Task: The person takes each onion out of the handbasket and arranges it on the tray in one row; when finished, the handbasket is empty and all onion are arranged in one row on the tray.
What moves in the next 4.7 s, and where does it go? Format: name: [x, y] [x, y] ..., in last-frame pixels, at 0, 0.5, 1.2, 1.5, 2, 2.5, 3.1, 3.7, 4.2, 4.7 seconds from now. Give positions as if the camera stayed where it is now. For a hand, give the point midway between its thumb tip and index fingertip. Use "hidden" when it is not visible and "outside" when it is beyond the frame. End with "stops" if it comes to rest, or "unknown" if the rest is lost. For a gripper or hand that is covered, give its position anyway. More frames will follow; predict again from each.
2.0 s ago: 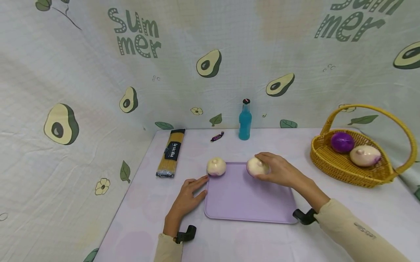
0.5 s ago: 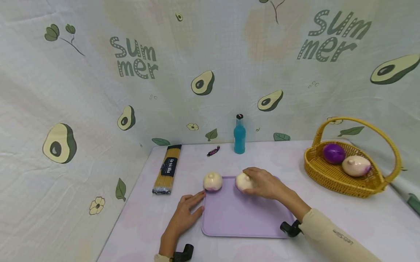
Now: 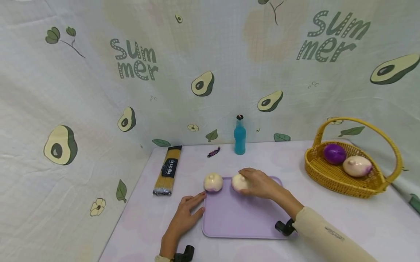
right hand: [241, 184] [238, 183] [233, 183] [233, 183] [238, 178] [262, 172] [295, 163] [321, 160] [342, 158] [354, 161]

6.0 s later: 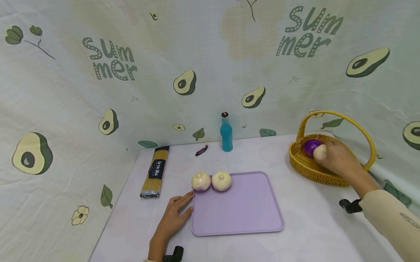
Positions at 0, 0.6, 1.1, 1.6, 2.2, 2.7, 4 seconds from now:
pinkish white onion: [323, 153] [314, 153] [305, 155] [300, 158] [290, 162] [283, 165] [262, 172]
right hand: [328, 150] [318, 151] [307, 154] [300, 157] [290, 161] [283, 165] [262, 173]

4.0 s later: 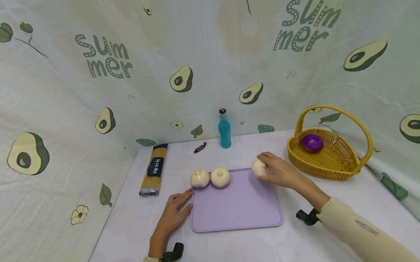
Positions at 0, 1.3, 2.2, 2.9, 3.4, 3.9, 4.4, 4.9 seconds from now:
pinkish white onion: [261, 168] [248, 171] [242, 173] stops
right hand: [260, 169] [248, 171] [241, 173] [239, 175] [238, 175] [238, 173] [245, 170] [261, 165]

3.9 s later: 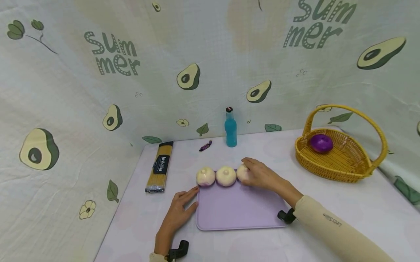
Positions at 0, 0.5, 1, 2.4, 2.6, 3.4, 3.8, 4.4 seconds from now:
right hand: [245, 173] [252, 170] [268, 165] [310, 148] [314, 145] [324, 138] [326, 141] [327, 142]

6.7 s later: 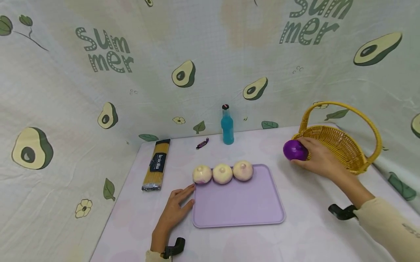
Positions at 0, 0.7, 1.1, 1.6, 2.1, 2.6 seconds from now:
purple onion: [295, 151] [282, 157] [277, 160] [270, 163] [267, 165] [264, 167]
right hand: [299, 152] [286, 158] [280, 161] [274, 164] unknown

